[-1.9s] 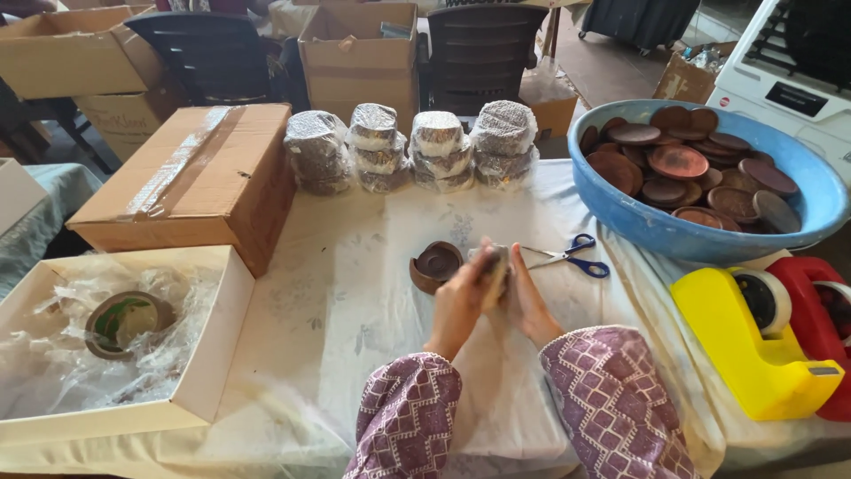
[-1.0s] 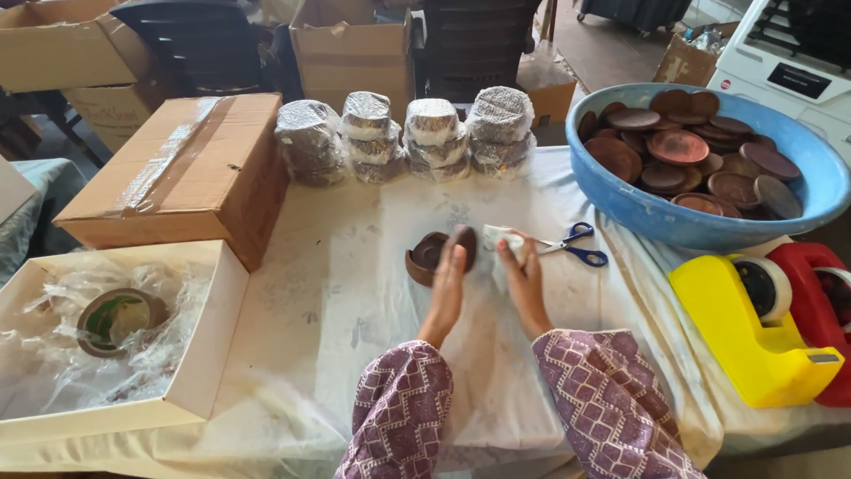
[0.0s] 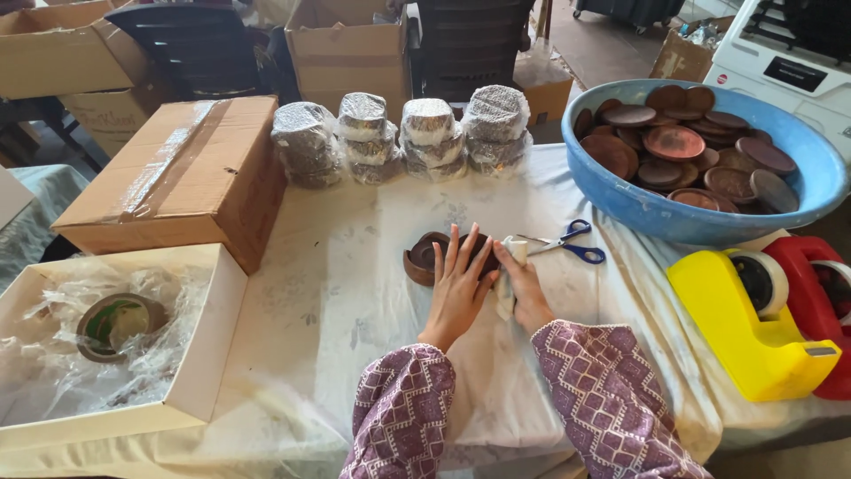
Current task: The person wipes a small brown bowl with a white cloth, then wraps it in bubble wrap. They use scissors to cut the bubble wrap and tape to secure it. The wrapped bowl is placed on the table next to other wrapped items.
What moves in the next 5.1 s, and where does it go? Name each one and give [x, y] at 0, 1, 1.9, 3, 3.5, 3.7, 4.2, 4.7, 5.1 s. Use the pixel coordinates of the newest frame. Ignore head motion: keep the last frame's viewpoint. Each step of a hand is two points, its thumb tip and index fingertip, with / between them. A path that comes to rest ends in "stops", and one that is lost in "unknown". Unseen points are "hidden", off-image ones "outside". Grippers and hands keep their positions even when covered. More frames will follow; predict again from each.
small brown wooden disc: [481, 255] [430, 254] [464, 262] [476, 250] [474, 251] [469, 259] [468, 261] [466, 258] [467, 254]
brown wooden bowl-shaped holder: [425, 259] [425, 259] [465, 269] [475, 253] [474, 254] [469, 269] [468, 272] [466, 267] [468, 262]
white cloth: [511, 270] [516, 264] [597, 252] stops
left hand: [497, 275]/[488, 236] [447, 249]/[398, 220] [469, 291]/[437, 237] [461, 258]/[450, 235] [458, 254]/[445, 234] [449, 255]/[441, 252] [448, 255]/[439, 252] [434, 246]/[429, 249] [447, 251]/[437, 245]
right hand: [498, 245]/[492, 247] [521, 231]/[512, 241] [518, 237]/[534, 205] [492, 248]/[498, 230] [494, 246]/[504, 229] [488, 257]/[501, 254] [492, 254]/[495, 253] [528, 233]/[533, 222] [472, 290]/[482, 231]

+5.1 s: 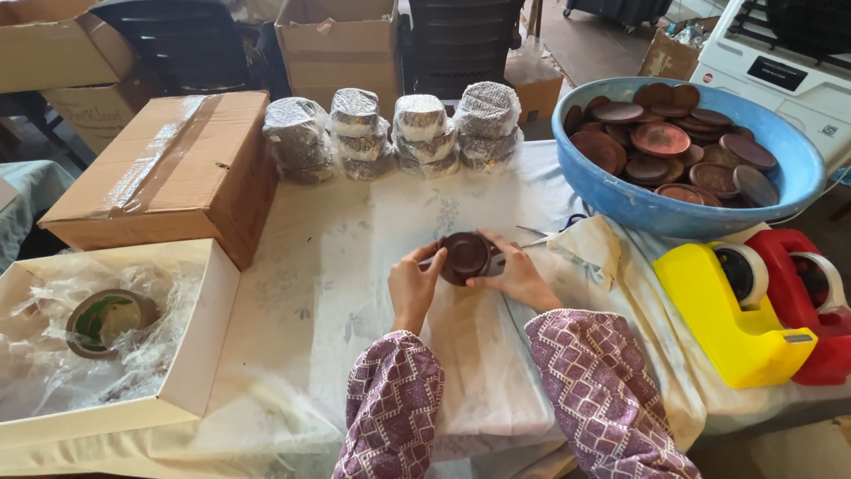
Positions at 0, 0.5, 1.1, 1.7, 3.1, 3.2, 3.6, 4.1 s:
left hand: [444, 250]/[434, 244] [456, 259]/[438, 217] [464, 290]/[472, 226] [466, 287]/[468, 230] [453, 261]/[430, 242] [453, 257]/[432, 237] [442, 255]/[439, 251] [436, 250]/[432, 248]
right hand: [469, 289]/[479, 230] [500, 235]/[504, 223] [505, 237]/[507, 224] [505, 236]/[506, 224] [495, 254]/[498, 254] [497, 250]/[499, 246] stops

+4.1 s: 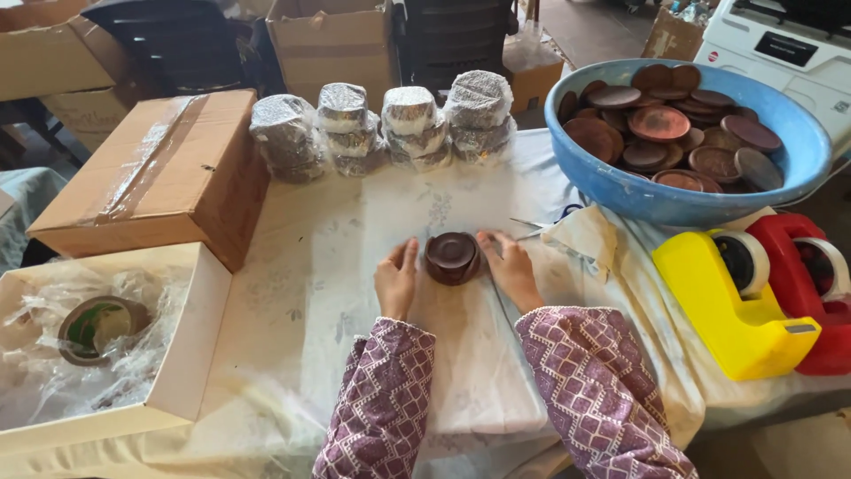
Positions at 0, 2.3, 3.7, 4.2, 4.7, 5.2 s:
left hand: [416, 243]/[414, 240] [552, 268]/[561, 254] outside [769, 388]/[786, 380] outside [805, 444]/[801, 412]
right hand: [478, 237]/[481, 235] outside outside outside outside outside

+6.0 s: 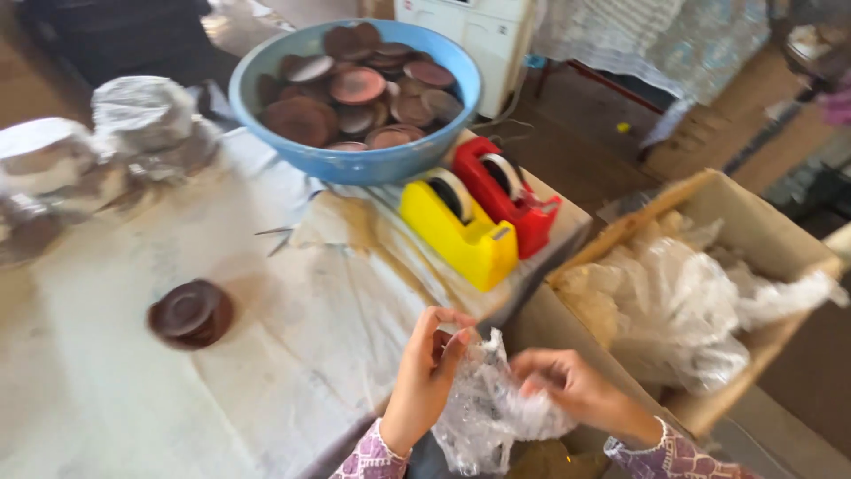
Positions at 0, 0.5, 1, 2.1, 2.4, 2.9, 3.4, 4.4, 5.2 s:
piece of bubble wrap: [489, 399] [229, 359] [196, 335] [180, 332] [202, 343] [174, 327] [194, 326] [171, 315] [173, 342]
left hand: [463, 339]/[463, 326] [194, 340]/[163, 319] [149, 321]/[125, 296] [87, 316]/[72, 303] [147, 315]/[119, 292] [91, 317]/[57, 292] [171, 324]/[141, 290] [129, 313]/[109, 317] [167, 325]/[100, 296]
right hand: [524, 389]/[507, 383] [261, 310]/[260, 307] [213, 294]/[197, 292] [219, 300]/[227, 289] [193, 313]/[195, 299] [210, 313]/[198, 290] [209, 310]/[193, 271] [212, 280]/[219, 248] [187, 311]/[189, 300]

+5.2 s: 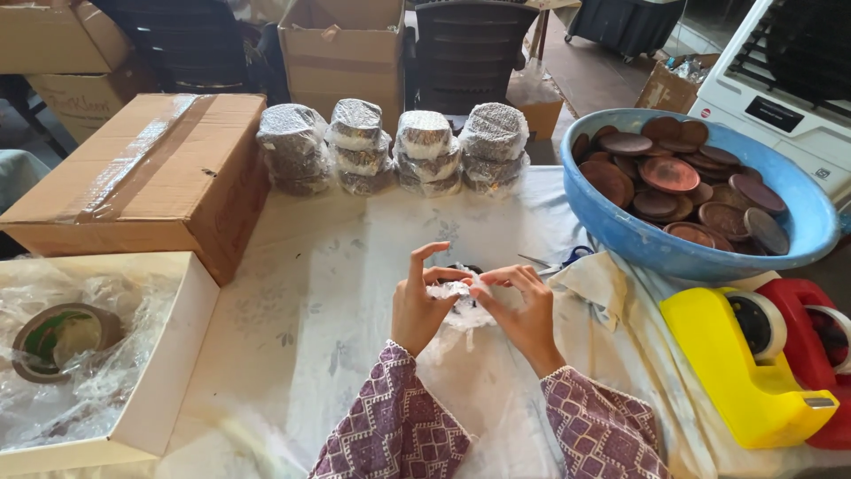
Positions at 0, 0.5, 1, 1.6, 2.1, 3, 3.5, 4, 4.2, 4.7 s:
piece of bubble wrap: [460, 301] [464, 293] [464, 286] [430, 299] [444, 290] [476, 293] [434, 284] [453, 299] [443, 298] [437, 300]
left hand: [463, 286]/[443, 243] [466, 286]/[439, 247] [445, 265]/[418, 240] [416, 265]/[413, 240] [420, 262]/[417, 248] [469, 280]/[436, 232] [405, 246]/[400, 247] [460, 284]/[459, 271] [439, 267]/[441, 264] [408, 252]/[405, 251]
right hand: [479, 285]/[484, 277] [502, 274]/[504, 271] [520, 268]/[523, 260] [520, 318]/[460, 280] [461, 296]/[457, 294] [480, 280]/[491, 254] [485, 282]/[489, 265] [474, 294]/[481, 272] [478, 289]/[494, 269] [483, 287]/[493, 275]

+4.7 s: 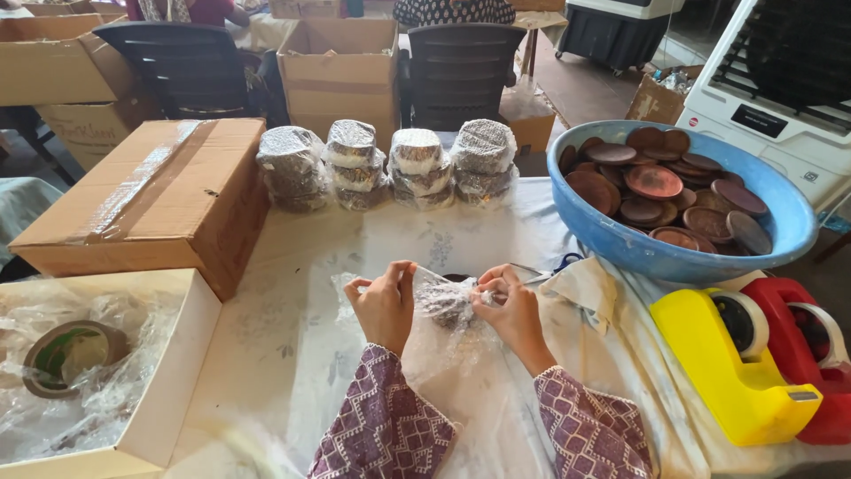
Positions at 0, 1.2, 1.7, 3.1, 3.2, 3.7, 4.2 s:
piece of bubble wrap: [432, 310] [426, 313] [405, 316] [382, 307] [381, 307] [388, 315] [386, 320]
left hand: [403, 264]/[401, 264] [429, 272]/[422, 274] [453, 294]/[454, 279] [450, 290]/[449, 279] [448, 289]/[449, 281] [439, 281]/[439, 279] [438, 279]/[430, 278]
right hand: [477, 296]/[486, 284] [474, 297]/[479, 274] [479, 296]/[478, 267] [468, 312]/[469, 268] [467, 314]/[467, 269] [470, 314]/[466, 273] [469, 315]/[461, 275]

